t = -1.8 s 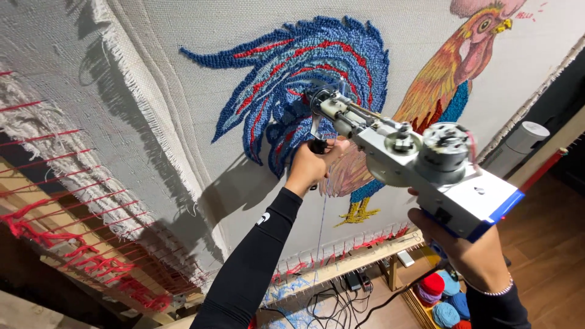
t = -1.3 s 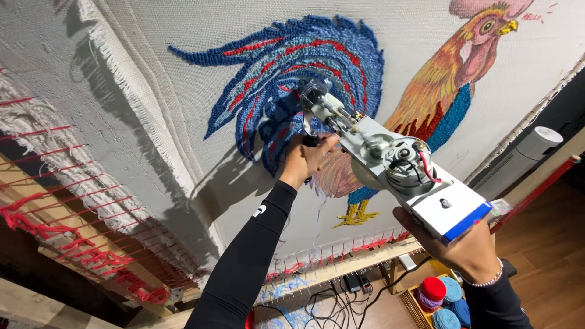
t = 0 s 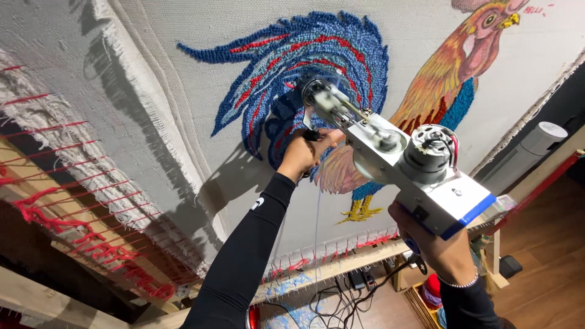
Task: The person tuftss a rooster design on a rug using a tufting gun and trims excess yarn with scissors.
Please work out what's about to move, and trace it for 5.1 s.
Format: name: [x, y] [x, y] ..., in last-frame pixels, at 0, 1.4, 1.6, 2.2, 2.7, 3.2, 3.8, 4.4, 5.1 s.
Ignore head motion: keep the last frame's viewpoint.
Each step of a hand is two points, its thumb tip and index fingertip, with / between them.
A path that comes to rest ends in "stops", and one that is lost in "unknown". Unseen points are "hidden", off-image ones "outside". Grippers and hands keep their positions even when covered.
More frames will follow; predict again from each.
silver and blue tufting gun: [404, 166] [493, 191] [489, 193] [453, 190] [445, 181] [439, 179] [409, 164] [386, 155] [369, 156]
left hand: [337, 135]/[338, 138] [313, 95]/[311, 91] [311, 100]/[307, 98] [348, 176]/[358, 162] [351, 168]/[348, 171] [348, 168]/[342, 170] [339, 141]/[333, 145] [322, 131]/[319, 132] [320, 130]/[322, 133]
right hand: [395, 212]/[400, 213] [495, 255]/[466, 229] [492, 260]/[463, 231] [462, 246]/[441, 221] [456, 238]/[430, 215] [449, 233]/[425, 214] [399, 218]/[401, 197] [378, 209]/[386, 197] [375, 206]/[377, 193]

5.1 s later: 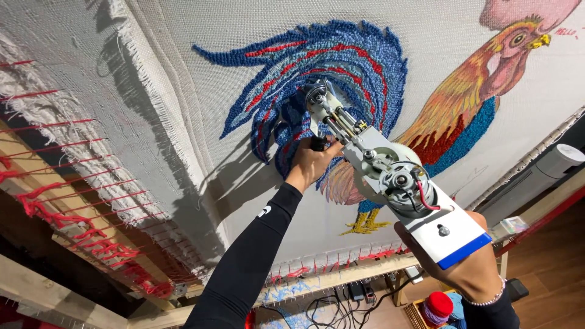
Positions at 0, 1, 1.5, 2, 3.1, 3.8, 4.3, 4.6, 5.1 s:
silver and blue tufting gun: [393, 175] [489, 198] [506, 204] [494, 206] [464, 201] [426, 183] [398, 172] [394, 170] [412, 172]
left hand: [341, 143]/[342, 145] [378, 168]/[374, 172] [326, 107]/[318, 99] [341, 138]/[336, 138] [364, 180]/[357, 180] [355, 153]/[352, 152] [341, 145]/[338, 142] [342, 141]/[333, 141] [344, 143]/[343, 142]
right hand: [401, 233]/[403, 219] [504, 263]/[492, 232] [516, 274]/[483, 236] [504, 275]/[487, 242] [481, 261]/[452, 232] [420, 246]/[428, 216] [399, 234]/[410, 207] [398, 232]/[408, 209] [408, 235]/[418, 216]

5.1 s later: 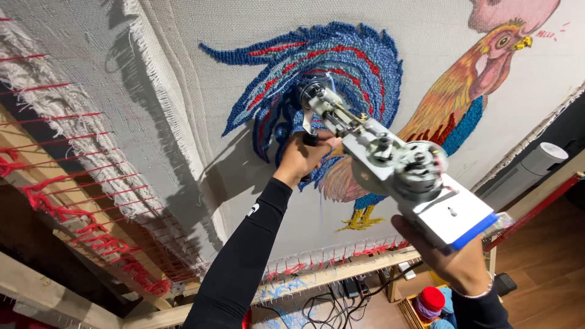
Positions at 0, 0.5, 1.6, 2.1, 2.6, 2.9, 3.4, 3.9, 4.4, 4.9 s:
silver and blue tufting gun: [400, 166] [467, 176] [487, 187] [485, 188] [475, 193] [464, 190] [455, 183] [453, 178] [449, 177] [428, 164]
left hand: [337, 142]/[336, 141] [367, 161]/[371, 164] [315, 102]/[312, 97] [319, 97]/[316, 92] [320, 122]/[317, 126] [369, 174]/[371, 153] [367, 173]/[364, 176] [367, 167]/[366, 174] [365, 163]/[364, 166] [351, 139]/[353, 145]
right hand: [398, 224]/[406, 206] [478, 236]/[463, 210] [501, 246]/[469, 219] [498, 245]/[467, 219] [492, 250]/[462, 224] [486, 245]/[453, 219] [484, 241]/[446, 215] [483, 232]/[446, 212] [475, 229]/[443, 212] [425, 216]/[421, 197]

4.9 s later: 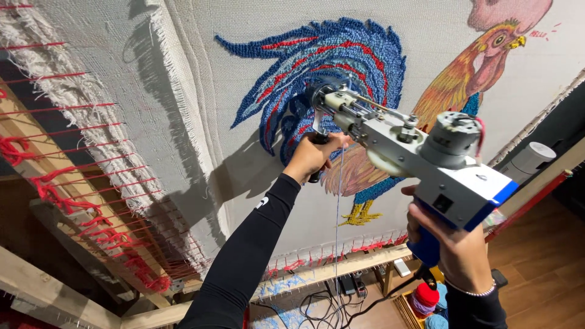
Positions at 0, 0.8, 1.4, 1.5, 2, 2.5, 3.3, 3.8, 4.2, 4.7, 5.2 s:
silver and blue tufting gun: [416, 161] [387, 149] [379, 149] [377, 149] [381, 152] [443, 164] [472, 166] [468, 167] [475, 181] [460, 182] [452, 179]
left hand: [344, 138]/[346, 144] [334, 129]/[328, 144] [330, 127]/[327, 139] [331, 125]/[326, 140] [333, 128]/[327, 143] [361, 151]/[366, 147] [384, 145]/[381, 141] [379, 152]/[394, 137] [379, 166]/[384, 169] [375, 169]/[386, 167] [370, 165]/[370, 173]
right hand: [412, 208]/[410, 191] [393, 199]/[400, 177] [388, 203]/[395, 187] [390, 204]/[395, 186] [395, 206]/[399, 188] [459, 217]/[448, 195] [491, 229]/[467, 203] [492, 228]/[467, 208] [499, 244]/[469, 222] [486, 237]/[453, 217] [479, 232]/[451, 210]

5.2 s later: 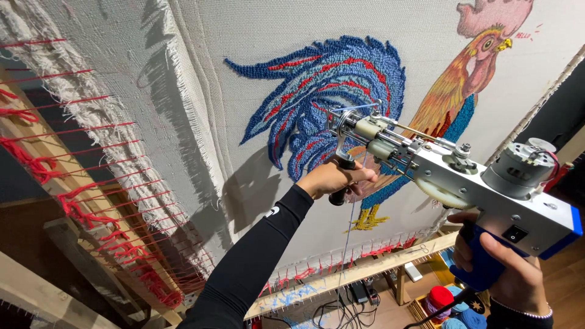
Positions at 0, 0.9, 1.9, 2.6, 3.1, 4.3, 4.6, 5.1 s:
silver and blue tufting gun: [455, 185] [454, 181] [437, 170] [396, 170] [399, 170] [347, 184] [288, 206] [275, 222]
left hand: [372, 175]/[372, 182] [371, 169]/[370, 173] [364, 152]/[365, 159] [342, 146]/[341, 155] [343, 146]/[337, 158] [280, 192]/[282, 194] [229, 221]/[230, 225] [221, 235]/[221, 237]
right hand: [488, 238]/[456, 216] [483, 230]/[461, 212] [440, 219]/[432, 200] [407, 220]/[411, 201] [404, 219]/[409, 200] [449, 158]/[398, 153] [314, 118]/[317, 113] [307, 110]/[312, 108]

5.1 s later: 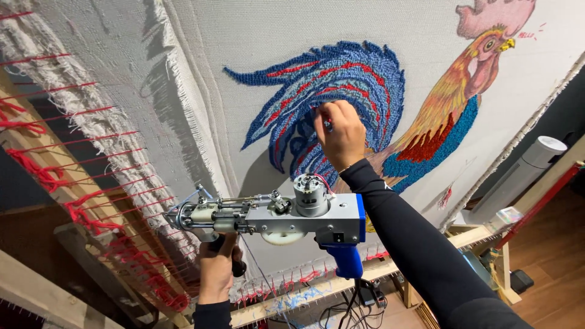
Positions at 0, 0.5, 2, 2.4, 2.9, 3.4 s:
silver and blue tufting gun: [285, 221] [297, 229] [355, 223] [443, 228] [478, 226] [502, 217]
left hand: [232, 234]/[232, 237] [247, 239]/[246, 241] [291, 238]/[292, 242] [377, 234]/[381, 229] [418, 227]/[420, 226] [441, 227]/[447, 220]
right hand: [318, 112]/[323, 110] [340, 140]/[342, 135] [465, 249]/[401, 237] [506, 255]/[468, 249] [530, 256]/[492, 250] [507, 255]/[501, 247]

